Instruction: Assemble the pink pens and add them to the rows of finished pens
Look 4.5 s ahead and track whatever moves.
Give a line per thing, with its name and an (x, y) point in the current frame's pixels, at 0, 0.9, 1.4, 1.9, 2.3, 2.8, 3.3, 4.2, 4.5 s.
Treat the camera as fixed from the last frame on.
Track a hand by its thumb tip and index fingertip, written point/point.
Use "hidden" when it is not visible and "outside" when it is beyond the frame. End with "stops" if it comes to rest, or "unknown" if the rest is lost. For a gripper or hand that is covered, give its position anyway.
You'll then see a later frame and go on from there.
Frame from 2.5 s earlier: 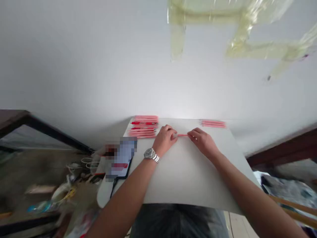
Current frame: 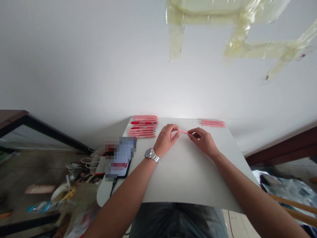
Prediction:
left hand: (178, 133)/(179, 130) (179, 131)/(181, 129) (178, 132)/(180, 130) (178, 133)/(180, 130) (169, 129)/(172, 128) (174, 134)/(177, 132) (174, 136)/(177, 135) (173, 135)/(174, 134) (174, 136)/(175, 133)

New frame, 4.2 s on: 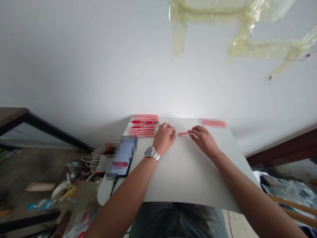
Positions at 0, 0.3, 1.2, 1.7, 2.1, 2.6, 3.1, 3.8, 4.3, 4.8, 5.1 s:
left hand: (173, 134)/(175, 133) (175, 135)/(175, 133) (177, 136)/(177, 133) (176, 135)/(177, 134) (175, 132)/(175, 130) (171, 129)/(170, 131) (167, 129)/(167, 131) (166, 128)/(165, 130) (163, 128)/(163, 129) (166, 130)/(166, 131) (171, 133)/(171, 133)
right hand: (191, 134)/(187, 132) (192, 134)/(186, 131) (191, 134)/(189, 132) (191, 135)/(190, 133) (191, 135)/(191, 134) (192, 137)/(193, 136) (192, 138)/(192, 135) (186, 144)/(187, 145) (188, 140)/(188, 142) (190, 136)/(188, 132) (189, 137)/(188, 133)

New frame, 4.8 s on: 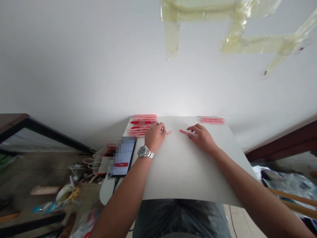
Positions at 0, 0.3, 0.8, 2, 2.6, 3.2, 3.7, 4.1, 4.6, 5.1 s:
left hand: (165, 129)/(165, 130) (170, 131)/(170, 131) (170, 131)/(170, 131) (173, 130)/(174, 130) (173, 131)/(175, 132) (170, 131)/(169, 133) (171, 133)/(173, 130) (171, 134)/(174, 131) (172, 132)/(176, 127) (175, 127)/(175, 128)

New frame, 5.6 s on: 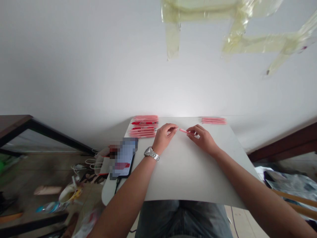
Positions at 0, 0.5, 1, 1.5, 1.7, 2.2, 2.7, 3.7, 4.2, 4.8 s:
left hand: (177, 129)/(178, 128) (179, 131)/(179, 131) (179, 131)/(180, 130) (171, 126)/(173, 127) (164, 126)/(167, 126) (165, 129)/(162, 131) (166, 130)/(166, 130) (169, 129)/(166, 132) (165, 128)/(164, 129) (167, 125)/(168, 126)

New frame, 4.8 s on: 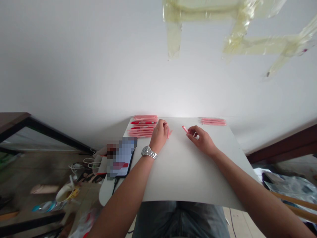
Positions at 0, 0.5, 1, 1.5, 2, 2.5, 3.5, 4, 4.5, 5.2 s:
thin pink pen plunger: (170, 132) (170, 132) (170, 132) (170, 132) (170, 132) (172, 130) (174, 128) (177, 130) hidden hidden
left hand: (167, 125)/(167, 126) (173, 125)/(172, 125) (174, 125)/(174, 124) (166, 125)/(168, 123) (166, 129)/(167, 129) (172, 132)/(171, 132) (173, 129)/(173, 130) (176, 132)/(179, 131) (180, 139)/(182, 139) (179, 141)/(180, 142)

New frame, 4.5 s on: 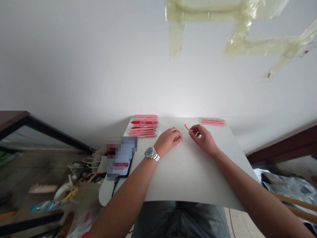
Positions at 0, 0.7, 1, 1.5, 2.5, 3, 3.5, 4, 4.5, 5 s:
left hand: (180, 139)/(182, 139) (179, 141)/(181, 142) (176, 137)/(177, 139) (177, 135)/(176, 138) (166, 129)/(168, 130) (165, 129)/(167, 130) (170, 128)/(171, 130) (176, 127)/(175, 127) (175, 125)/(174, 125) (178, 128)/(177, 129)

